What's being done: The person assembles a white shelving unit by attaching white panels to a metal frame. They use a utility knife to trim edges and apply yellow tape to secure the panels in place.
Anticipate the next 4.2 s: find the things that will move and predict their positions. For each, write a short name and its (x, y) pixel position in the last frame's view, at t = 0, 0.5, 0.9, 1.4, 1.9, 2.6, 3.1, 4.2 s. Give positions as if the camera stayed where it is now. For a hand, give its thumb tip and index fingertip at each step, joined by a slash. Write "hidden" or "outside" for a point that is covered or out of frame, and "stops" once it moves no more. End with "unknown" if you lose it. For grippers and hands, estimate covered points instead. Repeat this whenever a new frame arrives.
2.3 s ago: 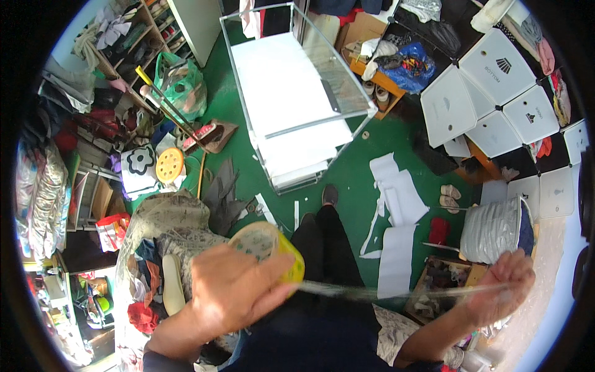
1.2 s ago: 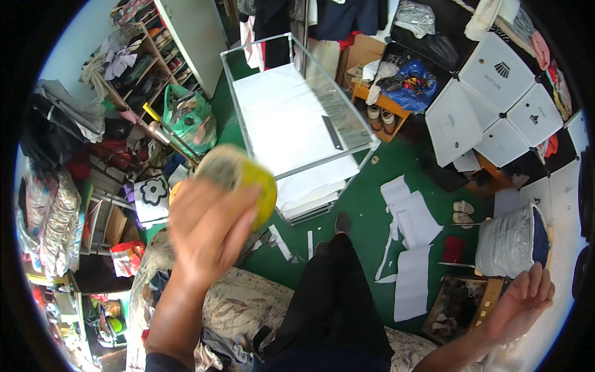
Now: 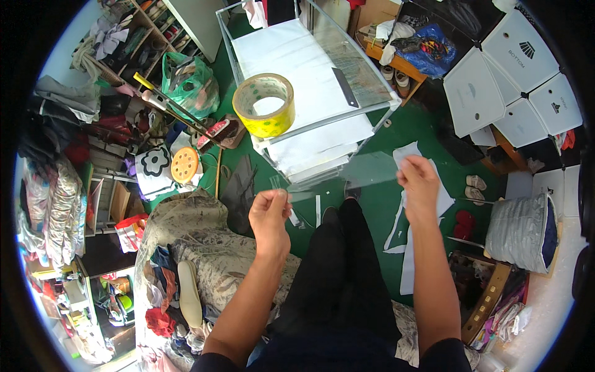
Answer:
strip of clear tape: (342, 176) (330, 162) (330, 162) (328, 157) stops
left hand: (283, 193)/(281, 197) (278, 177)/(277, 180) (284, 174)/(280, 179) (281, 168)/(279, 178) stops
right hand: (405, 162)/(407, 159) (376, 145)/(379, 142) (373, 141)/(379, 140) (370, 139)/(376, 140) stops

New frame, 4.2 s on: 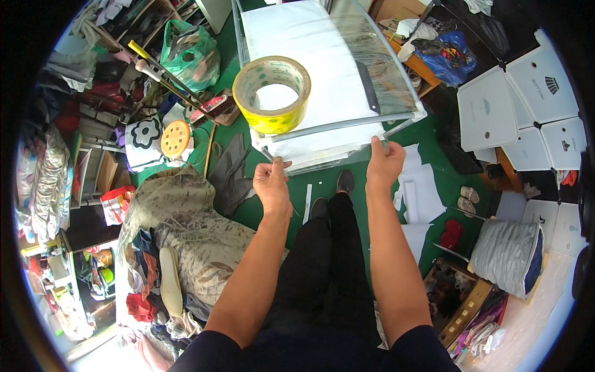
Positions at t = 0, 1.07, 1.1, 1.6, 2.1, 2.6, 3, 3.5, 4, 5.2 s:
strip of clear tape: (329, 154) (329, 156) (328, 156) (325, 152) (327, 158) (310, 158) (311, 161) (313, 162) (317, 159) (332, 155)
left hand: (278, 157)/(276, 170) (281, 159)/(280, 170) (280, 158)/(279, 170) (270, 159)/(268, 171) (281, 177)/(277, 180) (361, 156)/(365, 147) (366, 164)/(371, 154) (367, 165)/(376, 152) (370, 164)/(377, 149) (278, 167)/(276, 170)
right hand: (377, 138)/(384, 144) (353, 162)/(355, 140) (346, 164)/(349, 141) (319, 169)/(320, 157) (376, 137)/(380, 140) (375, 140)/(378, 141) (380, 140)/(386, 140) (383, 143)/(389, 141) (387, 152)/(394, 143) (364, 157)/(364, 163)

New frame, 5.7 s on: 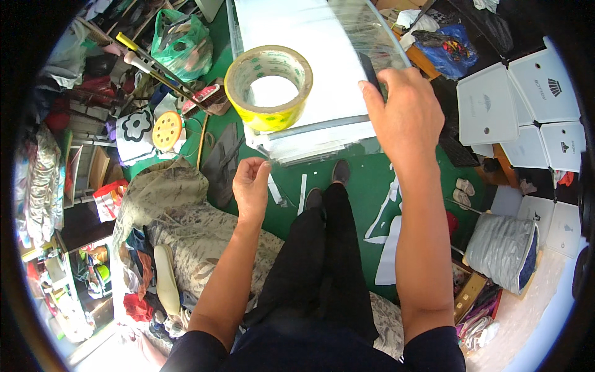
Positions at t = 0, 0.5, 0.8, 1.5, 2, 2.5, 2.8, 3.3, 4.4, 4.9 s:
dark utility knife blade: (369, 73) (383, 128) (282, 175) (273, 169) (272, 183) (288, 175) (292, 184) (300, 198) (276, 158) (275, 155)
left hand: (265, 163)/(265, 165) (263, 163)/(263, 165) (260, 163)/(261, 165) (260, 163)/(260, 166) (260, 164)/(259, 165) (249, 163)/(248, 161) (236, 172)/(238, 165) (242, 156)/(232, 148) (264, 160)/(257, 155) (262, 157)/(256, 151)
right hand: (368, 90)/(385, 83) (363, 146)/(375, 151) (290, 185)/(298, 187) (276, 179)/(283, 181) (279, 194)/(286, 195) (294, 185)/(302, 186) (299, 194)/(307, 194) (304, 210)/(312, 209) (279, 169)/(286, 170) (278, 167)/(286, 169)

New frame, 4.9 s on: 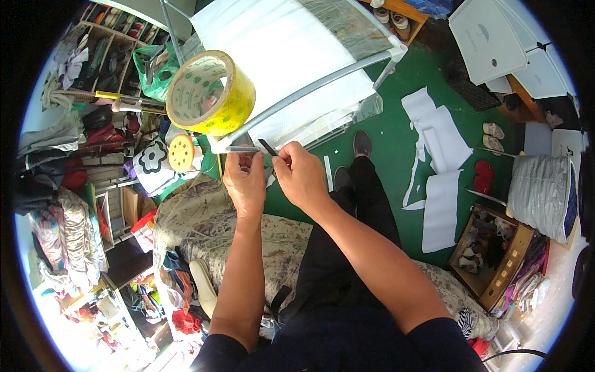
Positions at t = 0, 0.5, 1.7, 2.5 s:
dark utility knife blade: (269, 149) (265, 151) (270, 135) (271, 147)
right hand: (275, 159)/(284, 160) (274, 160)/(281, 159) (271, 146)/(277, 148) (267, 158)/(269, 151)

